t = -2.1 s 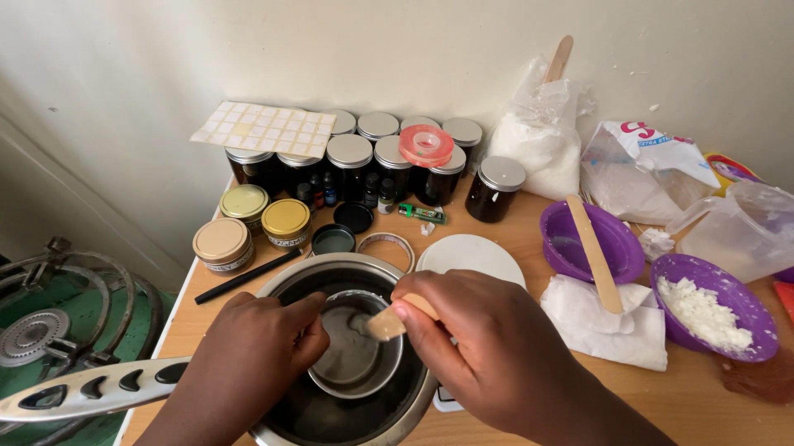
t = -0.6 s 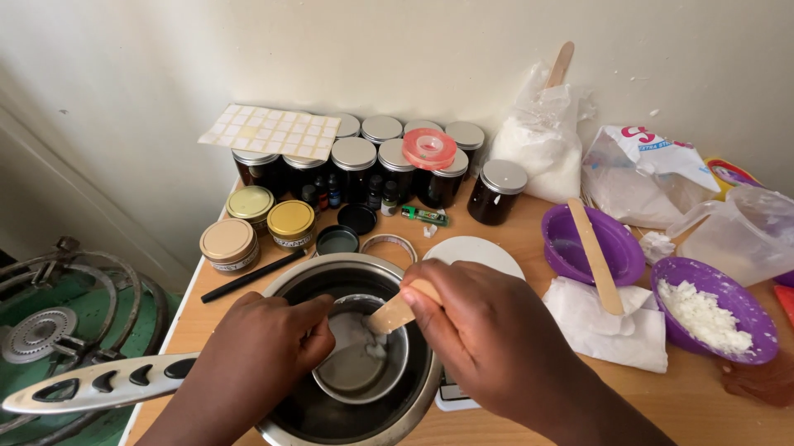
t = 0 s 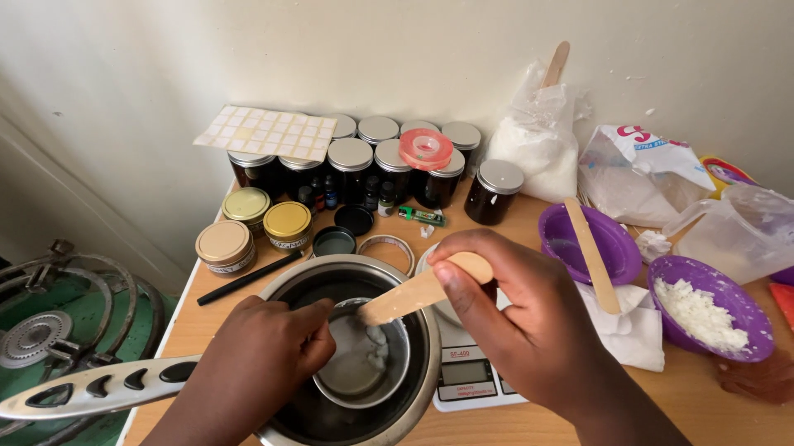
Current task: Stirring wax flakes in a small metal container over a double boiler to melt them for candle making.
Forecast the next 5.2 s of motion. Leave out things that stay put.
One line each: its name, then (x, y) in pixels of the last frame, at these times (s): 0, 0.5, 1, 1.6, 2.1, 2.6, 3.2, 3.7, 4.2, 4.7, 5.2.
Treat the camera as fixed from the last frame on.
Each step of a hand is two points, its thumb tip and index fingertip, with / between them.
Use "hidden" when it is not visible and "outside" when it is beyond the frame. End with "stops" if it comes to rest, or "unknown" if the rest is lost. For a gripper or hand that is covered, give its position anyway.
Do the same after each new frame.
wooden stirring stick: (424, 289) (399, 317) (394, 304) (389, 312) (378, 318) (387, 314) (396, 311) (396, 310) (399, 315) (396, 311) (395, 321)
left hand: (320, 328)/(327, 326) (318, 327)/(329, 314) (315, 325)/(316, 327) (318, 326)/(330, 310) stops
right hand: (445, 272)/(431, 264) (403, 304)/(400, 310) (398, 298)/(395, 299) (397, 314)/(391, 310) (388, 328)/(382, 324) (399, 313)/(392, 303) (411, 310)/(401, 301) (408, 308)/(401, 301) (403, 304)/(404, 308) (403, 300)/(402, 301) (398, 305)/(400, 316)

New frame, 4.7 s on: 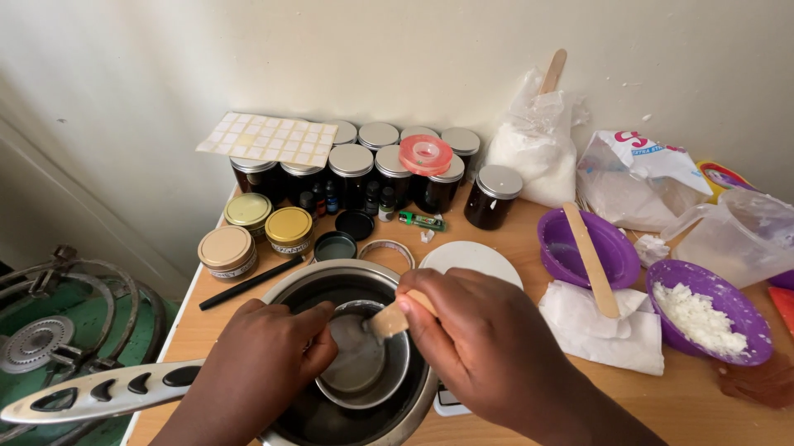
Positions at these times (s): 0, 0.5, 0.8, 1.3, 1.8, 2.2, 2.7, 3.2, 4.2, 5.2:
wooden stirring stick: (398, 315) (397, 324) (389, 315) (395, 309) (390, 313) (397, 314) (400, 316) (403, 316) (476, 261) (443, 278)
left hand: (321, 333)/(333, 317) (320, 334)/(333, 315) (319, 332)/(330, 314) (314, 327)/(307, 341) (314, 328)/(305, 342) (314, 331)/(326, 320) (315, 330)/(325, 321) (321, 332)/(332, 313) (319, 331)/(334, 310) (311, 327)/(325, 320)
right hand: (405, 304)/(403, 305) (400, 308)/(402, 319) (400, 314)/(391, 306) (403, 307)/(394, 301) (398, 309)/(392, 304) (403, 299)/(402, 302) (405, 296)/(409, 309) (408, 296)/(413, 307) (522, 221)/(515, 220) (477, 250)/(460, 245)

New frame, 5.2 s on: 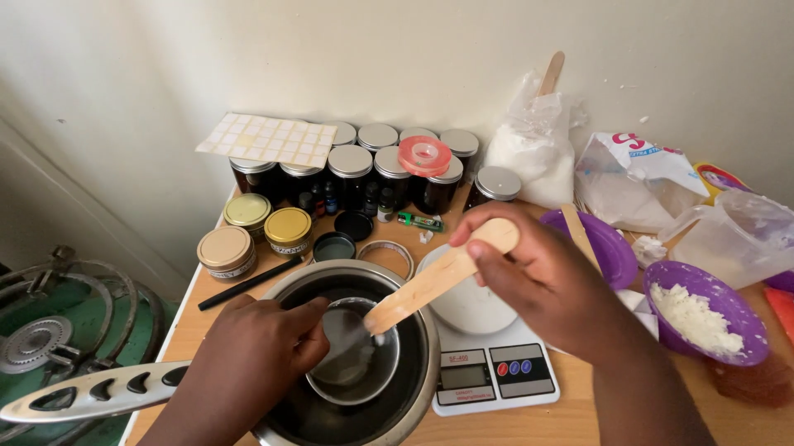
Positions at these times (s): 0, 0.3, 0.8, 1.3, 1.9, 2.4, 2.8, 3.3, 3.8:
wooden stirring stick: (440, 278) (491, 262) (449, 305) (398, 324) (388, 328) (364, 302) (396, 304) (398, 308) (371, 303)
left hand: (310, 326)/(324, 319) (309, 326)/(320, 321) (309, 324)/(322, 315) (314, 325)/(322, 314) (312, 324)/(316, 328) (312, 320)/(299, 343) (315, 320)/(304, 343) (311, 320)/(301, 343) (320, 312)/(304, 333)
right hand: (474, 249)/(458, 245) (545, 233)/(524, 231) (468, 288)/(460, 288) (411, 330)/(380, 324) (395, 323)/(367, 324) (366, 273)/(363, 281) (396, 268)/(391, 282) (399, 279)/(399, 290) (378, 276)/(371, 277)

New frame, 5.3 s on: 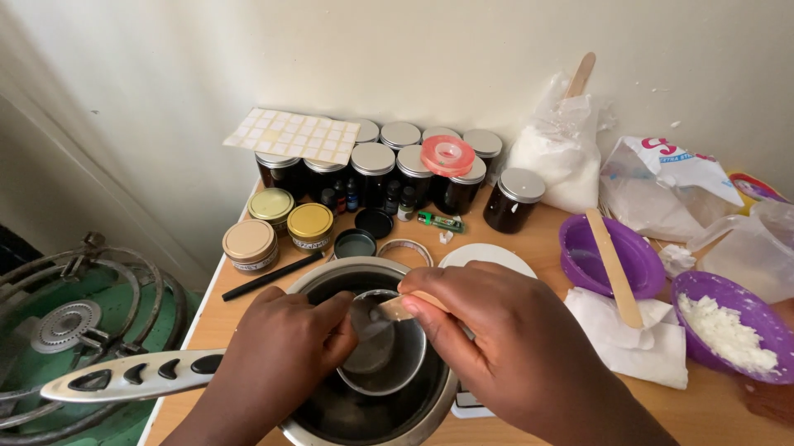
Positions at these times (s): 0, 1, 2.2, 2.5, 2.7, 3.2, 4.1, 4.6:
wooden stirring stick: (406, 306) (415, 303) (403, 318) (401, 324) (395, 333) (418, 303) (412, 307) (397, 324)
left hand: (341, 315)/(329, 334) (339, 319)/(332, 328) (345, 317)/(342, 318) (343, 317)/(334, 330) stops
right hand: (414, 303)/(409, 305) (418, 291)/(423, 308) (402, 309)/(408, 321) (400, 312)/(402, 321) (395, 318)/(394, 321) (420, 291)/(424, 303) (412, 297)/(417, 307) (400, 317)/(391, 305)

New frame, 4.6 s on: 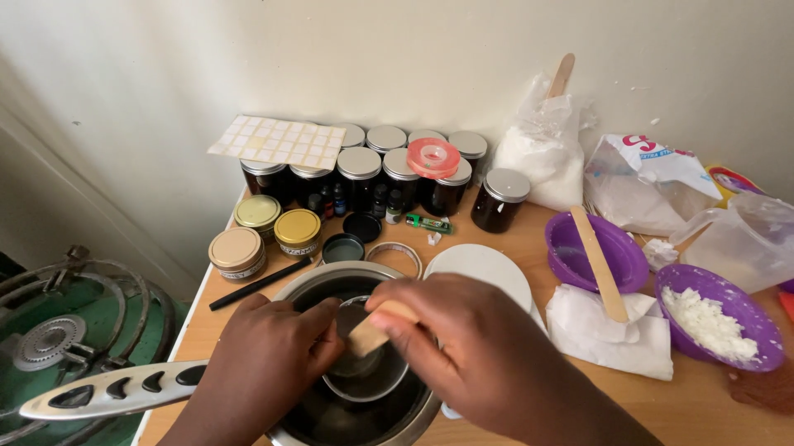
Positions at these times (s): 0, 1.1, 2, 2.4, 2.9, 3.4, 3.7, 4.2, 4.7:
wooden stirring stick: (378, 328) (383, 325) (388, 326) (395, 313) (385, 310) (383, 329) (377, 335) (389, 322) (388, 306)
left hand: (328, 325)/(324, 333) (330, 324)/(321, 334) (331, 324)/(329, 324) (330, 324)/(331, 318) (333, 326)/(326, 330) (340, 321)/(321, 338) (328, 327)/(323, 336) (327, 324)/(316, 336) (325, 320)/(314, 337)
right hand: (380, 322)/(372, 310) (384, 313)/(381, 310) (386, 311)/(393, 319) (395, 299)/(399, 308) (382, 308)/(385, 309) (381, 313)/(395, 325) (375, 328)/(370, 313) (392, 310)/(398, 321) (392, 299)/(393, 301)

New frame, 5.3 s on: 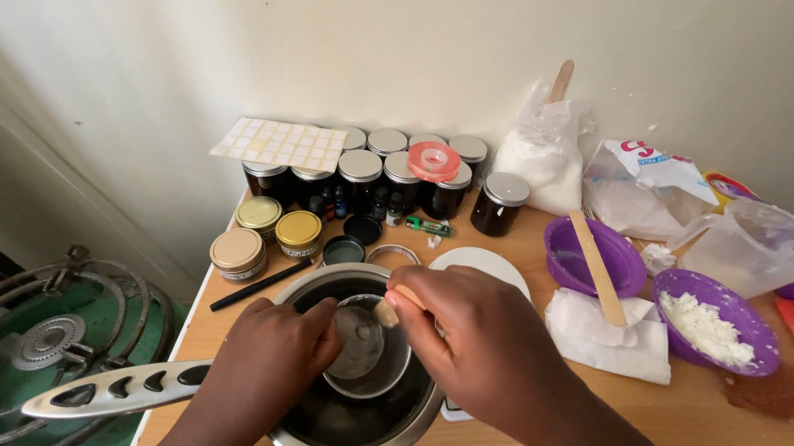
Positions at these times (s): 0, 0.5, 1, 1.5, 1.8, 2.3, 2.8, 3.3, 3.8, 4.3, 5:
wooden stirring stick: (395, 306) (379, 334) (393, 307) (393, 326) (391, 319) (398, 313) (387, 332) (396, 326) (402, 306) (384, 335) (399, 317)
left hand: (324, 325)/(314, 338) (334, 332)/(319, 341) (331, 329)/(323, 333) (330, 330)/(322, 335) (330, 329)/(322, 338) (331, 330)/(319, 343) (342, 329)/(321, 341) (332, 333)/(335, 318) (325, 331)/(318, 341) (332, 332)/(326, 336) (330, 330)/(320, 340)
right hand: (397, 298)/(403, 310) (379, 325)/(385, 333) (396, 301)/(400, 309) (394, 312)/(400, 323) (392, 307)/(395, 316) (400, 302)/(403, 309) (386, 316)/(395, 332) (396, 315)/(408, 330) (404, 299)/(407, 309) (379, 327)/(380, 331) (403, 309)/(400, 315)

